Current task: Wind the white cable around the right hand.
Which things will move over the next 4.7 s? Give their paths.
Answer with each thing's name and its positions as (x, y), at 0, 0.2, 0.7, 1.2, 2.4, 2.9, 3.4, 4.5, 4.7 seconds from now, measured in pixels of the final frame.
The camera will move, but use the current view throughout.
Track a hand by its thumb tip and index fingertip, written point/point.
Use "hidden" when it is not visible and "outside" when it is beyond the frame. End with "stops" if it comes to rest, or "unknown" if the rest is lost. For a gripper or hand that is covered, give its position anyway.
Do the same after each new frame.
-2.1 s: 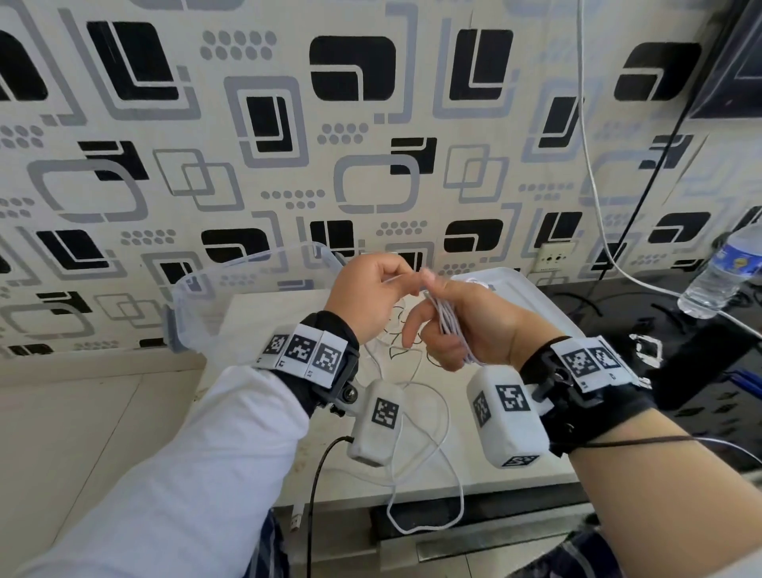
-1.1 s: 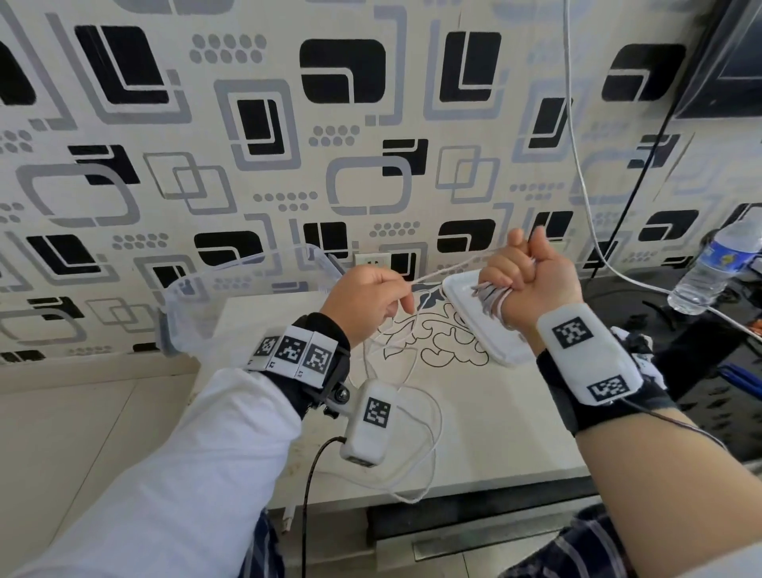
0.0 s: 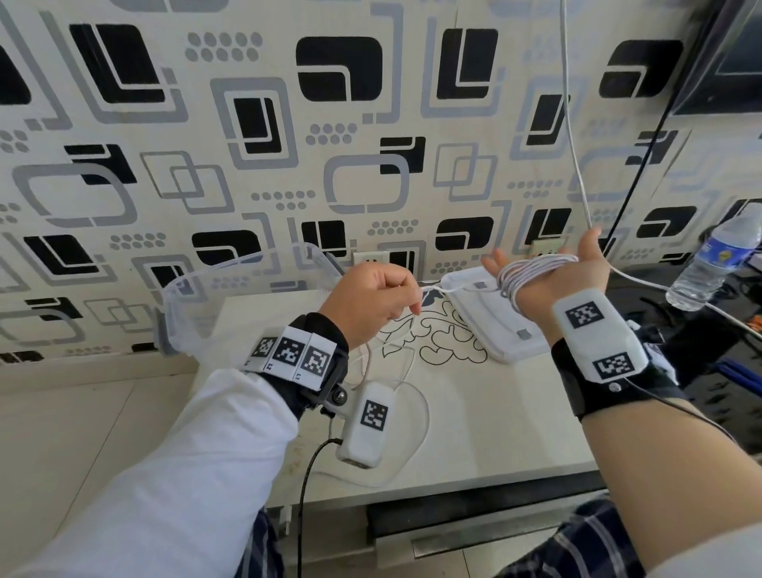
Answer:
white cable: (519, 273) (511, 279) (471, 298) (448, 339) (435, 289) (433, 285) (456, 307) (481, 300) (460, 317)
left hand: (414, 292)/(412, 313) (424, 299)/(423, 320) (426, 289)/(437, 305) (409, 279)/(410, 296) (418, 282)/(445, 285) (418, 274)/(430, 299) (413, 293)/(428, 313) (456, 340)/(484, 331) (424, 299)/(448, 302)
right hand: (588, 223)/(537, 251) (587, 225)/(533, 260) (483, 229)/(442, 265) (403, 316)/(391, 338) (424, 315)/(409, 332) (425, 308)/(429, 330) (466, 237)/(495, 262) (486, 252)/(484, 269) (442, 269)/(439, 283)

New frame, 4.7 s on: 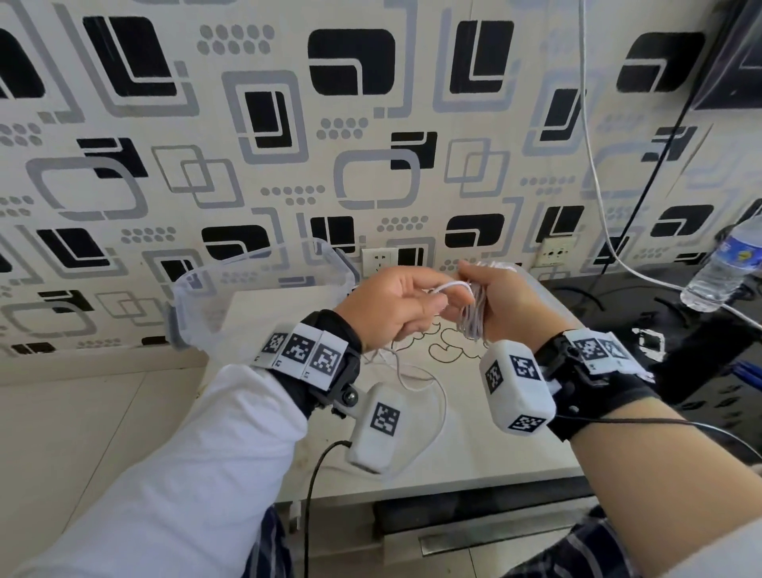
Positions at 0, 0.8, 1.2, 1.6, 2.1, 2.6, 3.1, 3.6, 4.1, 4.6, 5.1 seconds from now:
white cable: (473, 315) (437, 289) (474, 299) (535, 279) (534, 275) (507, 276) (504, 276) (454, 315) (431, 299) (421, 308) (421, 322)
left hand: (438, 295)/(461, 299) (414, 265)/(406, 291) (416, 283)/(419, 305) (402, 282)/(404, 303) (435, 287)/(436, 309) (436, 286)/(439, 306) (445, 305)/(447, 323) (432, 281)/(441, 294) (425, 272)/(430, 269) (412, 243)/(431, 294) (421, 251)/(422, 295)
right hand: (454, 265)/(451, 280) (423, 290)/(421, 322) (487, 227)/(478, 223) (588, 235)/(554, 224) (577, 237)/(543, 246) (549, 216)/(501, 249) (563, 213)/(490, 260) (459, 241)/(409, 297) (412, 338)/(396, 340) (437, 300)/(432, 298) (436, 291)/(434, 291)

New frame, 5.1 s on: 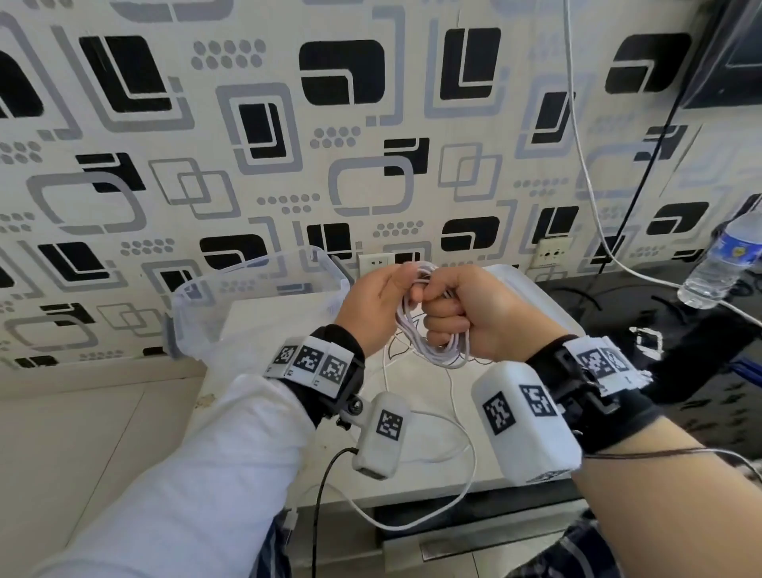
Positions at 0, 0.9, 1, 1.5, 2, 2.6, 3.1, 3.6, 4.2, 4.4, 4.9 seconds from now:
white cable: (412, 328) (422, 298) (420, 298) (483, 270) (487, 275) (455, 275) (418, 309) (403, 317) (490, 267) (506, 270) (513, 272)
left hand: (411, 257)/(412, 300) (383, 249)/(374, 289) (379, 248)/(372, 288) (413, 289)/(413, 319) (450, 316)/(447, 337) (455, 317)/(440, 337) (406, 264)/(394, 286) (398, 254)/(384, 285) (380, 254)/(380, 277) (396, 263)/(392, 282) (450, 316)/(440, 326)
right hand: (426, 296)/(424, 296) (456, 274)/(456, 271) (452, 276)/(452, 272) (515, 240)/(526, 236) (516, 226)/(503, 222) (444, 265)/(438, 262) (405, 263)/(386, 312) (420, 279)/(420, 298) (532, 231)/(534, 240) (560, 238)/(557, 248) (560, 243)/(547, 246)

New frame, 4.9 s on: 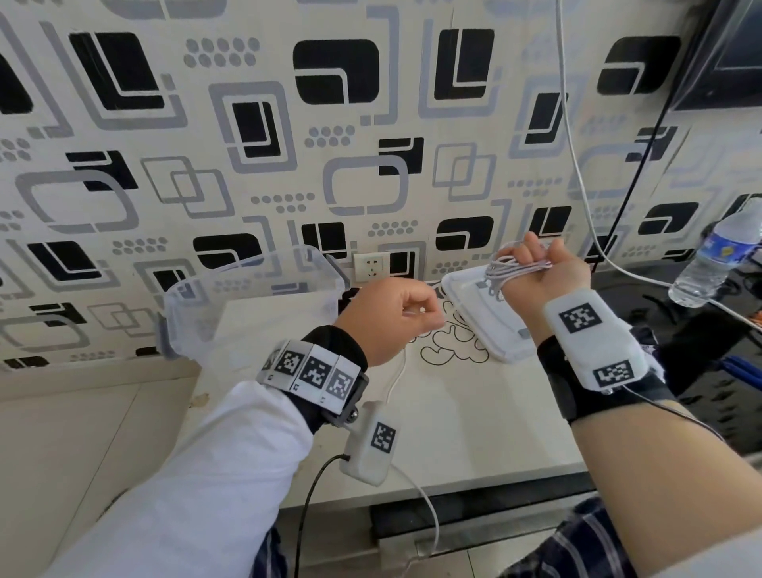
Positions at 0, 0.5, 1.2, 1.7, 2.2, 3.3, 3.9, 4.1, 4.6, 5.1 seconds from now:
white cable: (507, 271) (475, 278) (420, 314) (396, 323) (411, 306) (431, 275) (486, 280) (470, 286) (408, 310) (400, 313)
left hand: (445, 315)/(436, 325) (461, 331)/(481, 327) (401, 274)/(394, 287) (404, 270)/(400, 282) (418, 262)/(417, 284) (415, 268)/(422, 298) (459, 335)/(459, 342) (455, 306)/(455, 325) (388, 259)/(388, 277) (399, 275)/(399, 299)
right hand: (554, 242)/(541, 245) (528, 227)/(485, 258) (430, 233)/(382, 298) (395, 299)/(439, 311) (427, 258)/(448, 281) (483, 221)/(489, 267) (524, 240)/(520, 259) (483, 247)/(475, 264) (406, 254)/(398, 322) (411, 277)/(445, 299)

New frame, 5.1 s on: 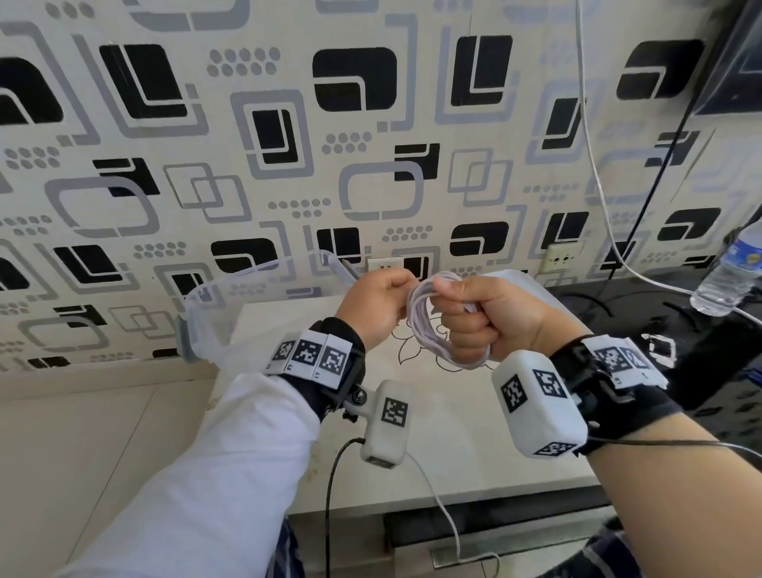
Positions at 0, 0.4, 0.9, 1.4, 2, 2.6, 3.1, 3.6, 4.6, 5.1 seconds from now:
white cable: (419, 319) (431, 302) (433, 305) (435, 306) (510, 281) (457, 319) (421, 317) (488, 272) (526, 283) (481, 287)
left hand: (417, 281)/(418, 306) (415, 262)/(425, 304) (434, 278)/(433, 305) (438, 282)/(436, 309) (448, 312)/(456, 334) (443, 295)/(437, 309) (430, 274)/(412, 297) (400, 278)/(403, 303) (468, 306)/(463, 330) (463, 304)/(463, 322)
right hand: (432, 284)/(466, 306) (454, 247)/(479, 281) (448, 256)/(471, 281) (448, 258)/(485, 286) (550, 237)/(546, 246) (433, 288)/(432, 291) (420, 297)/(430, 334) (526, 222)/(542, 256) (594, 238)/(556, 263) (512, 225)/(457, 263)

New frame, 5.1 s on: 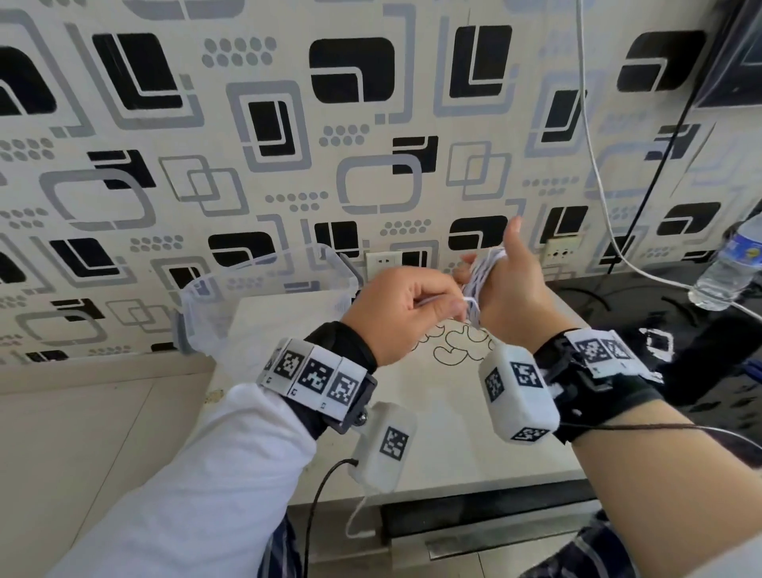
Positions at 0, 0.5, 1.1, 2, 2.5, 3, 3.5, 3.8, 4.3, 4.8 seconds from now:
white cable: (477, 280) (434, 316) (448, 280) (478, 289) (489, 292) (455, 335) (488, 316) (519, 289) (496, 312) (443, 334)
left hand: (458, 296)/(458, 315) (419, 264)/(406, 284) (410, 284)/(421, 301) (444, 382)/(443, 398) (430, 411)/(421, 435) (409, 407)/(402, 424) (391, 394)/(389, 414) (422, 378)/(418, 403) (459, 340)/(457, 360) (422, 292)/(410, 310)
right hand: (509, 217)/(454, 256) (419, 261)/(396, 323) (481, 221)/(471, 237) (515, 231)/(514, 248) (525, 237)/(522, 252) (461, 277)/(471, 295) (521, 241)/(526, 264) (572, 227)/(547, 229) (509, 244)/(477, 257) (449, 267)/(400, 346)

